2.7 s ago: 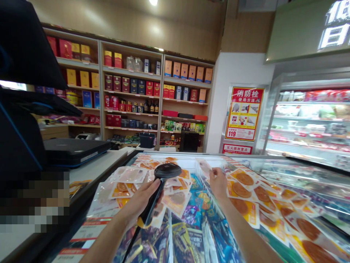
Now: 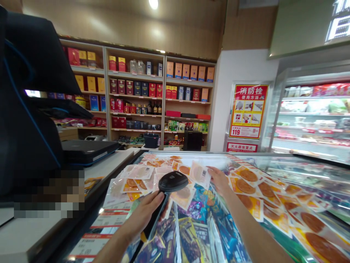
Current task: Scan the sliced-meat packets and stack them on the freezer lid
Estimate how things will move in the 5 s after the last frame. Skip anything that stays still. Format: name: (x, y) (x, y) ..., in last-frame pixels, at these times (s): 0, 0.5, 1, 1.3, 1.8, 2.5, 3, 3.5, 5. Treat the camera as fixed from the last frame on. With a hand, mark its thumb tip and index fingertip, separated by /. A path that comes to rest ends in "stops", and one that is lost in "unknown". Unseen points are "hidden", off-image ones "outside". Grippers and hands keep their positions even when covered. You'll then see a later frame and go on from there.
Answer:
black handheld barcode scanner: (167, 191) (168, 189) (165, 186) (154, 183) (154, 185) (147, 186) (163, 190) (168, 190) (117, 191)
sliced-meat packet: (200, 175) (204, 175) (208, 172) (215, 178) (217, 177) (222, 177) hidden hidden hidden
sliced-meat packet: (184, 195) (184, 195) (184, 195) (184, 195) (184, 195) (182, 197) (207, 182) (206, 181) (230, 177)
left hand: (166, 192)/(168, 204) (167, 190)/(168, 201) (164, 186)/(166, 198) (156, 181)/(157, 192) (154, 183)/(156, 194) (149, 185)/(150, 195) (162, 189)/(163, 202) (169, 187)/(169, 203) (120, 188)/(122, 201)
right hand: (208, 170)/(204, 168) (210, 171)/(209, 169) (217, 167)/(214, 165) (210, 178)/(206, 179) (211, 177)/(212, 172) (190, 192)/(194, 188) (213, 168)/(213, 169) (212, 167)/(213, 168) (172, 185)/(181, 186)

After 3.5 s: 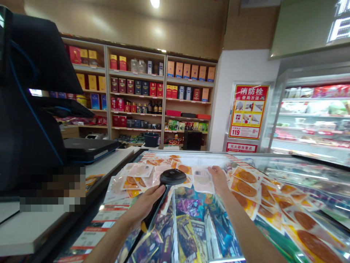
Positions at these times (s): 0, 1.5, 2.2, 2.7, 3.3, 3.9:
black handheld barcode scanner: (166, 187) (118, 188) (125, 188) (150, 184) (168, 181) (148, 182)
sliced-meat packet: (203, 180) (227, 176) (227, 176) (227, 176) hidden hidden
sliced-meat packet: hidden (161, 178) (161, 179) (183, 172) (210, 163) (224, 172)
left hand: (166, 185)/(167, 199) (120, 185)/(122, 197) (127, 183)/(129, 198) (151, 181)/(151, 194) (172, 179)/(170, 190) (151, 180)/(150, 191)
right hand: (209, 167)/(210, 168) (170, 183)/(179, 184) (169, 186)/(176, 185) (195, 174)/(192, 174) (216, 168)/(215, 167) (229, 175)/(226, 174)

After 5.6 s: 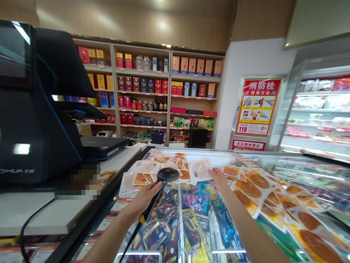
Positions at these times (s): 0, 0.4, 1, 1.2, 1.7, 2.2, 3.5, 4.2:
black handheld barcode scanner: (163, 183) (176, 180) (176, 176) (170, 175) (164, 177) (160, 179) (168, 179) (178, 177)
sliced-meat packet: (200, 170) (207, 169) (223, 163) (229, 160) (236, 172) stops
sliced-meat packet: hidden hidden (187, 175) (187, 175) (187, 175) (184, 175) (202, 169) (207, 170)
left hand: (163, 182)/(162, 194) (177, 178)/(177, 189) (178, 175)/(177, 185) (173, 174)/(172, 182) (166, 175)/(166, 185) (162, 178)/(162, 187) (169, 178)/(168, 188) (179, 176)/(178, 187)

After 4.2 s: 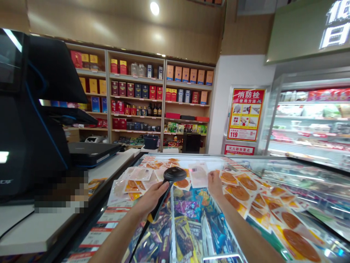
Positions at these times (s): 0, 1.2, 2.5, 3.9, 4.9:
black handheld barcode scanner: (170, 183) (154, 181) (148, 186) (175, 187) (144, 182)
sliced-meat packet: (199, 175) (225, 173) (228, 178) (228, 178) hidden
sliced-meat packet: (182, 183) (182, 183) (181, 174) (198, 172) (224, 174)
left hand: (170, 182)/(169, 193) (155, 178)/(155, 188) (149, 184)/(149, 195) (175, 187)/(175, 199) (146, 180)/(146, 189)
right hand: (210, 174)/(209, 175) (219, 176)/(220, 176) (192, 182)/(191, 184) (207, 174)/(204, 174) (218, 174)/(217, 169)

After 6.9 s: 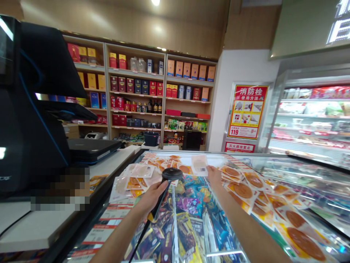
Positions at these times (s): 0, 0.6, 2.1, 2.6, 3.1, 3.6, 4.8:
black handheld barcode scanner: (168, 182) (159, 180) (160, 180) (164, 177) (169, 173) (166, 171) (150, 171)
sliced-meat packet: (200, 165) (230, 172) (234, 172) (234, 172) (234, 172) (234, 172) hidden
sliced-meat packet: hidden hidden hidden hidden (199, 170) (198, 169) (235, 172)
left hand: (169, 181)/(168, 191) (161, 179)/(161, 189) (161, 178)/(161, 189) (166, 175)/(165, 186) (171, 171)/(171, 181) (167, 168)/(169, 180) (150, 168)/(153, 177)
right hand: (208, 166)/(205, 166) (237, 174)/(235, 173) unknown

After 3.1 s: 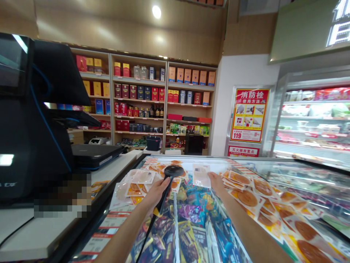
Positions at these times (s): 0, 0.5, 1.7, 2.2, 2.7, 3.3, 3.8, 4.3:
black handheld barcode scanner: (170, 179) (167, 177) (150, 177) (150, 177) (150, 177) (166, 183) (166, 189) (154, 179)
sliced-meat packet: (201, 175) (200, 175) (238, 179) (238, 179) (238, 179) (238, 179) (238, 179) hidden
sliced-meat packet: hidden hidden (176, 170) (176, 170) (176, 170) (194, 171) (195, 173) (235, 172)
left hand: (172, 178)/(171, 188) (167, 175)/(170, 186) (151, 175)/(153, 183) (150, 176)/(150, 185) (151, 175)/(150, 186) (165, 182)/(168, 192) (165, 186)/(165, 198) (156, 177)/(155, 187)
right hand: (209, 174)/(206, 177) (207, 172)/(204, 176) (200, 179)/(197, 178) (206, 175)/(204, 177) (181, 179)/(181, 171) (204, 175)/(200, 176) (203, 175)/(200, 177) (235, 170)/(232, 166)

